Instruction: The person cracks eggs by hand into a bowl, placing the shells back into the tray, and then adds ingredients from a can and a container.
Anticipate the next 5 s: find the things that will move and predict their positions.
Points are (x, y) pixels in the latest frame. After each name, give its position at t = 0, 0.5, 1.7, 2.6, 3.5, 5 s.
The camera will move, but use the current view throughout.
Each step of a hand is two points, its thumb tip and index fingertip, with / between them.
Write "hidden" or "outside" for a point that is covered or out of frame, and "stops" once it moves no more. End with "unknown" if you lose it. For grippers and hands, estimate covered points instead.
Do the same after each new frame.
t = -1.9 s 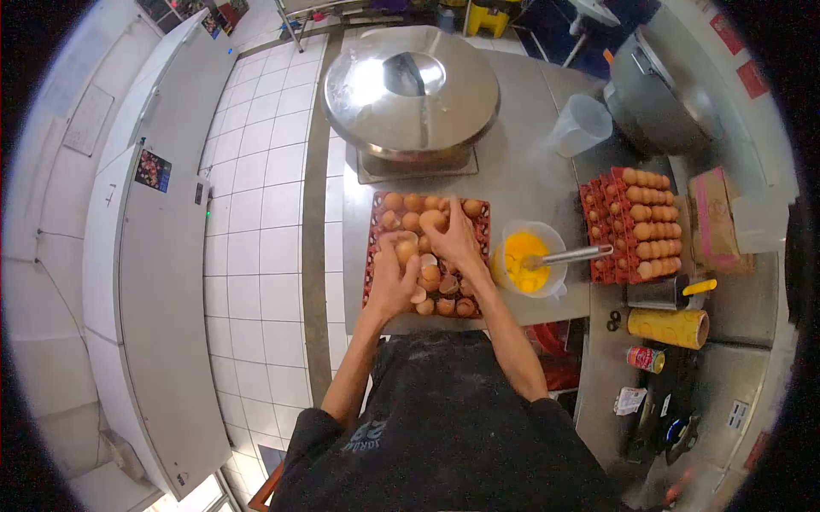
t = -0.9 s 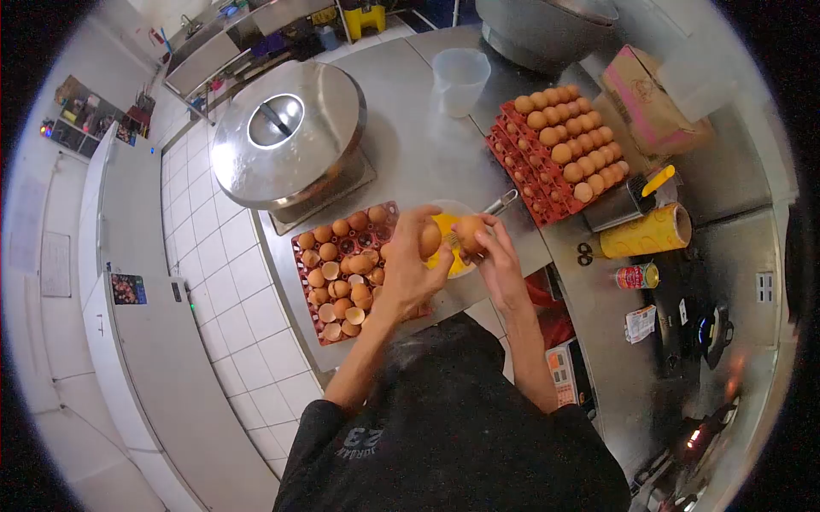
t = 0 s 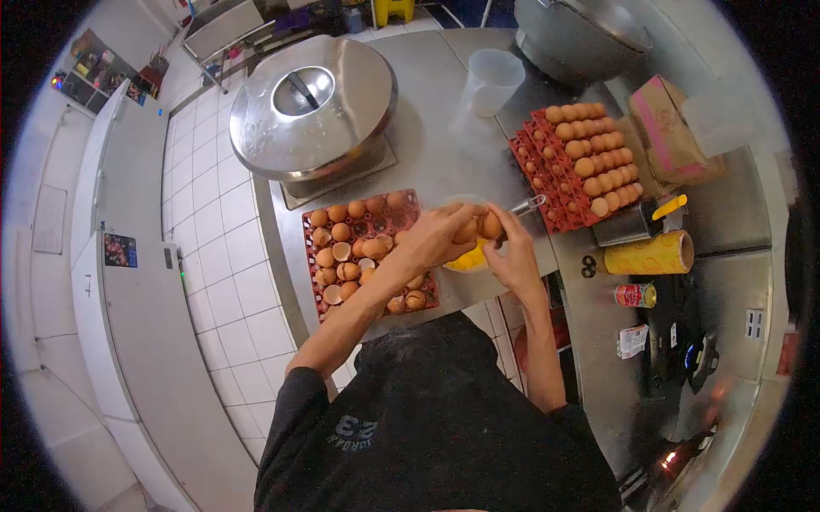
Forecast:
brown egg: (464, 230) (462, 228) (326, 298) (424, 220) (467, 225) (333, 301)
brown egg: (341, 232) (341, 232) (336, 236) (460, 224) (493, 223) hidden
left hand: (475, 236)/(481, 206) (471, 234)/(482, 208) (335, 288)/(321, 276) (442, 228)/(421, 194) (482, 229)/(489, 202) (341, 294)/(323, 280)
right hand: (489, 238)/(490, 200) (504, 241)/(496, 197) (328, 236)/(330, 216) (476, 219)/(462, 207) (485, 233)/(491, 205) (330, 224)/(323, 201)

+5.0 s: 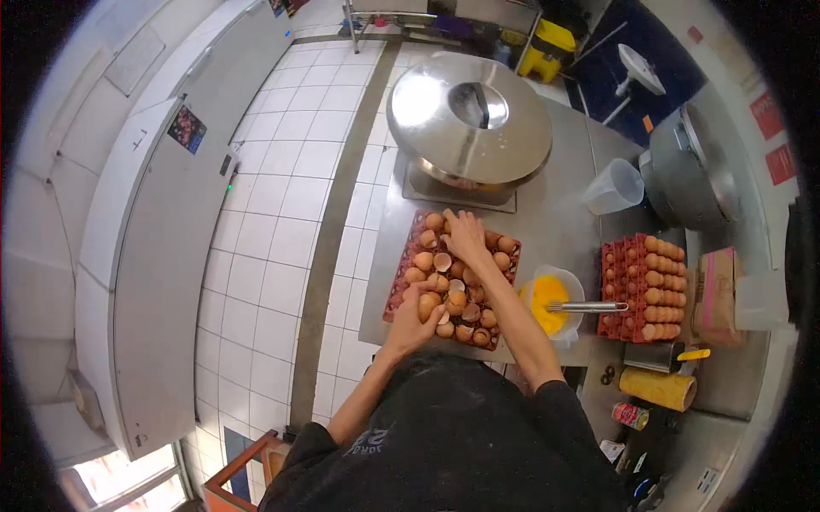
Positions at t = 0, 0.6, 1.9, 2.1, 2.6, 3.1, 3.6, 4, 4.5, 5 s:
brown egg: (429, 305) (527, 261) (562, 290) (510, 275) (418, 286) (425, 275) (556, 288) (568, 299) stops
brown egg: (451, 227) (536, 265) (581, 304) (535, 281) hidden hidden hidden hidden hidden hidden
brown egg: (433, 221) (433, 221) (433, 221) (433, 221) (434, 221) (443, 218) (556, 301) (570, 315) (566, 309) (570, 307)
left hand: (442, 302)/(430, 281) (532, 273)/(536, 242) (563, 298)/(590, 284) (520, 282)/(538, 259) (433, 282)/(431, 259) (436, 277)/(428, 253) (559, 300)/(574, 271) (571, 308)/(584, 284) (567, 312)/(579, 299) (571, 312)/(586, 299)
right hand: (443, 233)/(448, 210) (556, 261)/(537, 249) (577, 315)/(580, 283) (528, 293)/(525, 263) (435, 218)/(439, 208) (448, 214)/(454, 203) (575, 300)/(567, 283) (591, 313)/(582, 301) (569, 320)/(582, 302) (573, 321)/(586, 301)

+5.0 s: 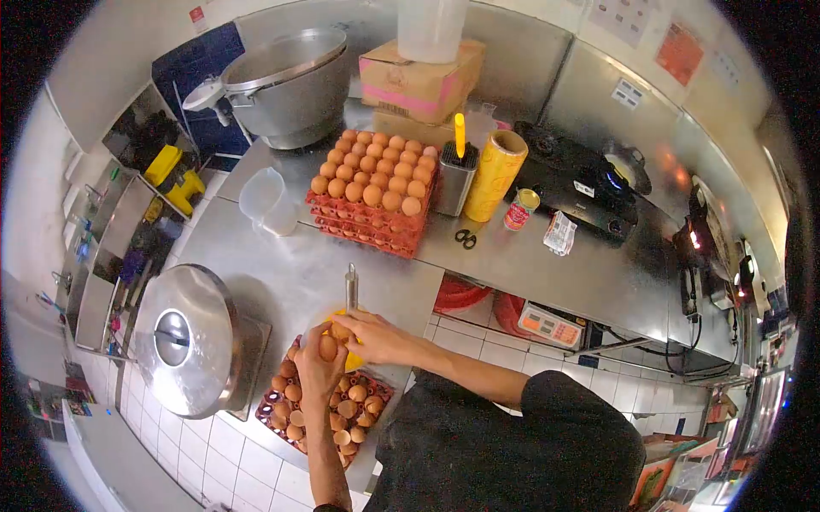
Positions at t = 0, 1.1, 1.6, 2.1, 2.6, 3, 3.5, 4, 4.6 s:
brown egg: (328, 347) (292, 437) (297, 434) (281, 383) (316, 350) (318, 349) (303, 358) (294, 436) (298, 443)
brown egg: (276, 384) (276, 384) (270, 384) (313, 348) (341, 328) (338, 331) (317, 338) (302, 408) hidden
left hand: (339, 340)/(329, 321) (295, 423)/(275, 420) (297, 430)/(281, 427) (295, 374)/(262, 365) (328, 347)/(307, 325) (329, 346)/(318, 327) (314, 355)/(299, 337) (301, 424)/(280, 419) (299, 434)/(279, 433)
right hand: (350, 338)/(335, 316) (280, 399)/(259, 387) (265, 385)/(258, 371) (310, 337)/(298, 348) (338, 320)/(334, 315) (343, 340)/(331, 321) (336, 339)/(305, 324) (310, 403)/(286, 391) (278, 375)/(270, 363)

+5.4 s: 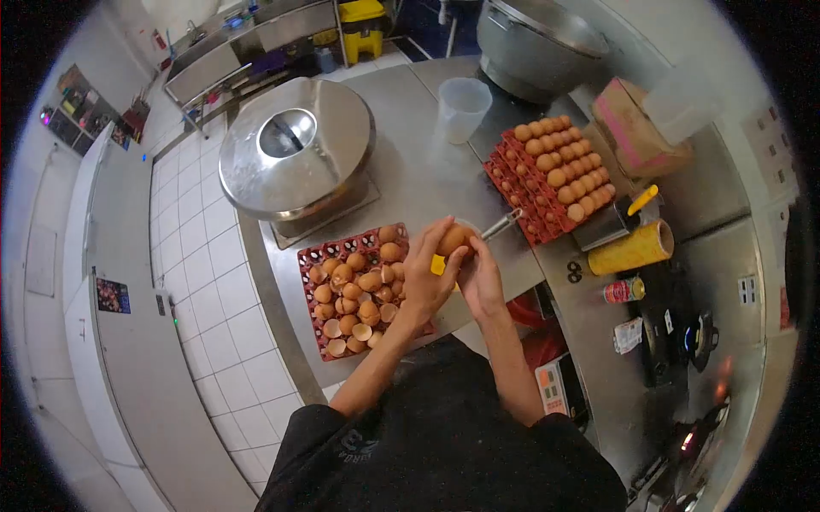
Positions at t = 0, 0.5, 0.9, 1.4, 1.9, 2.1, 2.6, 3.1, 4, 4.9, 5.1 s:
brown egg: (451, 239) (455, 240) (457, 237) (459, 232) (362, 256) hidden hidden hidden hidden hidden hidden
dark brown egg: (468, 248) (481, 254) (482, 251) (490, 251) (385, 259) (400, 258) (463, 253) (460, 237) (479, 240) (390, 270) (379, 274)
brown egg: (388, 234) (388, 234) (388, 234) (388, 234) (388, 234) (388, 234) (390, 235) (424, 226) (457, 234) (364, 277) (353, 283)
left hand: (460, 246)/(446, 216) (462, 237)/(462, 221) (461, 237)/(462, 222) (460, 240)/(468, 212) (373, 255)/(365, 236) (370, 247)/(361, 232) (392, 229)/(388, 218) (437, 239)/(411, 211) (459, 241)/(444, 223) (380, 280)/(377, 256) (367, 286)/(366, 262)
right hand: (475, 234)/(459, 224) (462, 252)/(463, 223) (464, 248)/(462, 218) (477, 246)/(467, 219) (380, 263)/(368, 239) (385, 261)/(382, 241) (473, 230)/(458, 231) (470, 224)/(454, 212) (486, 227)/(475, 217) (391, 280)/(377, 256) (379, 285)/(365, 262)

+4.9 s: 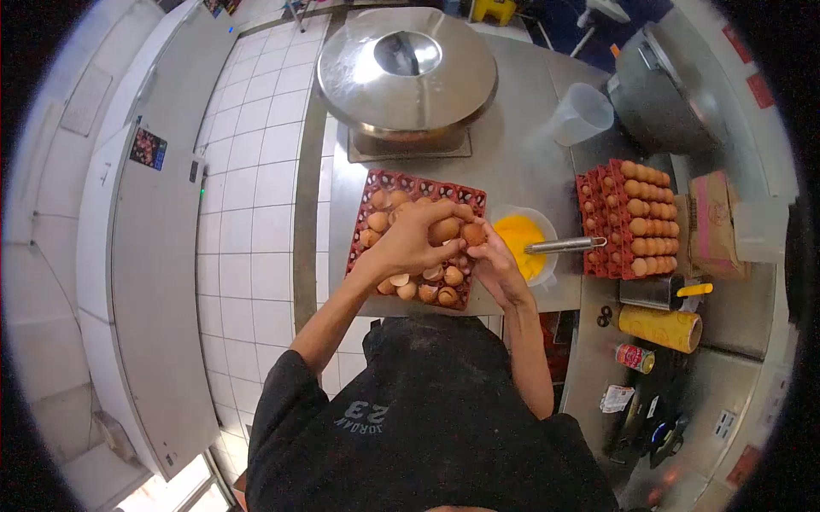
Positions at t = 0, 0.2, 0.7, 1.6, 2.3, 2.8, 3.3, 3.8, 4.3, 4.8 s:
dark brown egg: (473, 234) (460, 233) (451, 232) (554, 254) (535, 236) (438, 211) hidden hidden hidden hidden
brown egg: (445, 229) (431, 231) (420, 229) (536, 243) (509, 237) (381, 254) (512, 257) (562, 232) (567, 233) (452, 215)
left hand: (461, 240)/(470, 215) (447, 240)/(457, 216) (436, 236)/(446, 214) (539, 254)/(563, 237) (513, 247)/(534, 224) (397, 255)/(383, 233) (517, 267)/(533, 244) (573, 232)/(567, 216) (565, 246)/(577, 221) (459, 217)/(465, 199)
right hand: (471, 244)/(464, 214) (457, 244)/(450, 214) (445, 242)/(439, 215) (541, 259)/(544, 235) (526, 252)/(526, 214) (452, 223)/(453, 192) (568, 250)/(567, 236) (564, 248)/(575, 216) (568, 253)/(570, 228) (488, 245)/(507, 213)

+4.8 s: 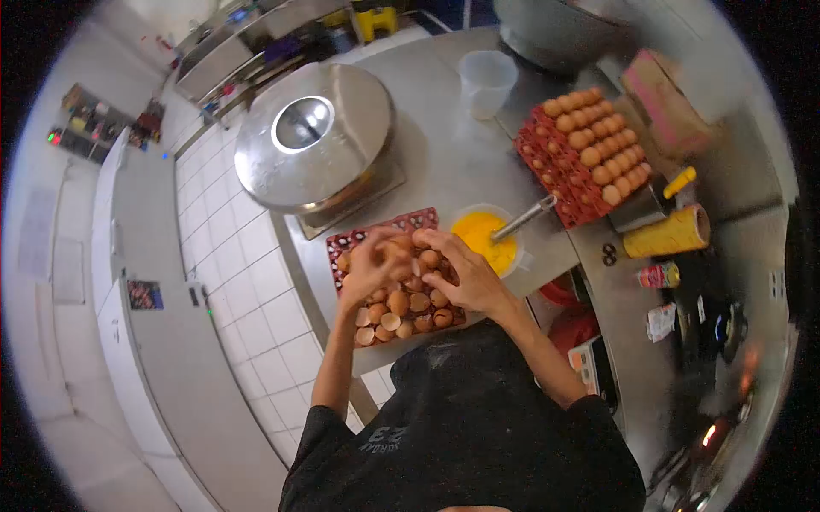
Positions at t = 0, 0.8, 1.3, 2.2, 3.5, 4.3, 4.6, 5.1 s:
clear plastic jug: (486, 241) (505, 262) (639, 337) (636, 365) (657, 356) (665, 339) stops
metal whisk: (523, 219) (529, 233) (652, 345) (648, 386) (664, 373) (673, 343) stops
left hand: (404, 253)/(402, 233) (451, 270)/(443, 258) (652, 295)/(654, 287) (649, 286)/(647, 282) (671, 259)/(666, 264) (680, 271)/(676, 268) stops
right hand: (432, 269)/(432, 234) (535, 279)/(537, 283) (635, 363)/(631, 363) (658, 398)/(653, 393) (659, 378)/(659, 378) (668, 357)/(667, 361) stops

